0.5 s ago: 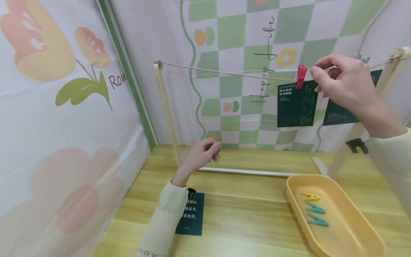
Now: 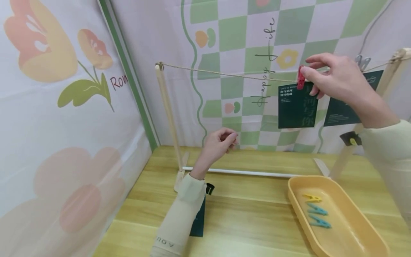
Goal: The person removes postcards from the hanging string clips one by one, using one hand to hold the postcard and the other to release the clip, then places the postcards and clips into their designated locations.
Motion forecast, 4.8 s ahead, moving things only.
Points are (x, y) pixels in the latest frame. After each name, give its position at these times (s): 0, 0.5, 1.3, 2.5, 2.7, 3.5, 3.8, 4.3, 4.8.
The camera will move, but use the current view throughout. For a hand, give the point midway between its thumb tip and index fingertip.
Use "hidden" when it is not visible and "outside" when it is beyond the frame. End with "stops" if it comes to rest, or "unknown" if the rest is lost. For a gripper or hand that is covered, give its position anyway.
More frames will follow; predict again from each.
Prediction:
green postcard with faint large characters: (297, 106) (297, 106) (301, 110) (296, 113) (295, 113) (286, 118) (280, 125) (261, 136) (245, 141)
red clothespin: (301, 78) (301, 79) (301, 79) (300, 81) (301, 80) (313, 63) (318, 71) (320, 85) (311, 114)
left hand: (246, 136) (264, 128) (279, 121) (288, 126) (286, 126) (277, 133) (271, 139) (253, 148) (237, 152)
right hand: (314, 66) (310, 66) (308, 68) (308, 70) (308, 69) (325, 54) (328, 65) (329, 82) (317, 120)

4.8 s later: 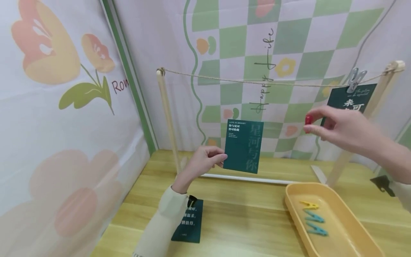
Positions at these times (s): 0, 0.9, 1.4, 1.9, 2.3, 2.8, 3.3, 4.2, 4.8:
green postcard with faint large characters: (243, 146) (230, 161) (218, 180) (202, 194) (196, 200) (196, 208) (195, 212) (192, 217) (192, 217)
red clothespin: (308, 121) (304, 176) (307, 192) (307, 208) (314, 217) (318, 229) (318, 231) (322, 237) (322, 237)
left hand: (236, 157) (216, 174) (205, 191) (190, 207) (188, 213) (185, 222) (184, 225) (189, 213) (198, 188)
right hand: (314, 127) (307, 182) (310, 199) (311, 215) (316, 223) (321, 237) (323, 238) (321, 206) (337, 159)

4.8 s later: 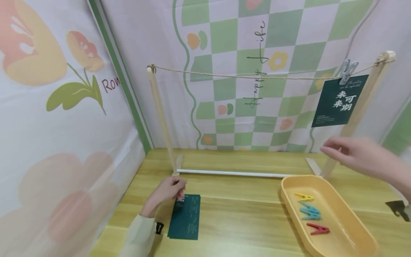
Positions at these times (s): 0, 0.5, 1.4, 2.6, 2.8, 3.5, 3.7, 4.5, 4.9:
green postcard with bold white characters: (339, 101) (339, 101) (339, 101) (332, 103) (334, 104) (338, 107) (339, 107) (341, 110) (345, 110)
left hand: (194, 186) (208, 171) (239, 152) (290, 123) (301, 124) (319, 121) (323, 121) (329, 125) (329, 125)
right hand: (330, 152) (355, 110) (365, 61) (356, 62) (357, 63) stops

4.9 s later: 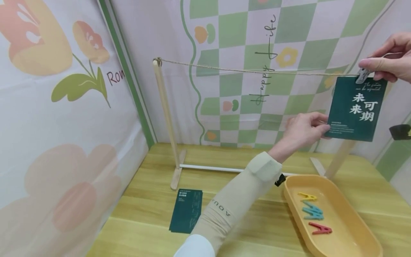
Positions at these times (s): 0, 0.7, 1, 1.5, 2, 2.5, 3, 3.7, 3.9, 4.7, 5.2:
green postcard with bold white characters: (356, 109) (344, 111) (333, 113) (316, 121) (299, 123) (286, 134) (269, 145) (245, 165) (234, 172) (208, 187) (195, 196)
grey clothespin: (363, 76) (370, 72) (373, 70) (375, 82) (366, 106) (353, 128) (334, 155) (327, 183) (324, 189) (325, 218) (328, 227)
left hand: (339, 124) (328, 127) (318, 130) (302, 135) (286, 139) (274, 150) (260, 160) (238, 179) (228, 185) (203, 199) (190, 207)

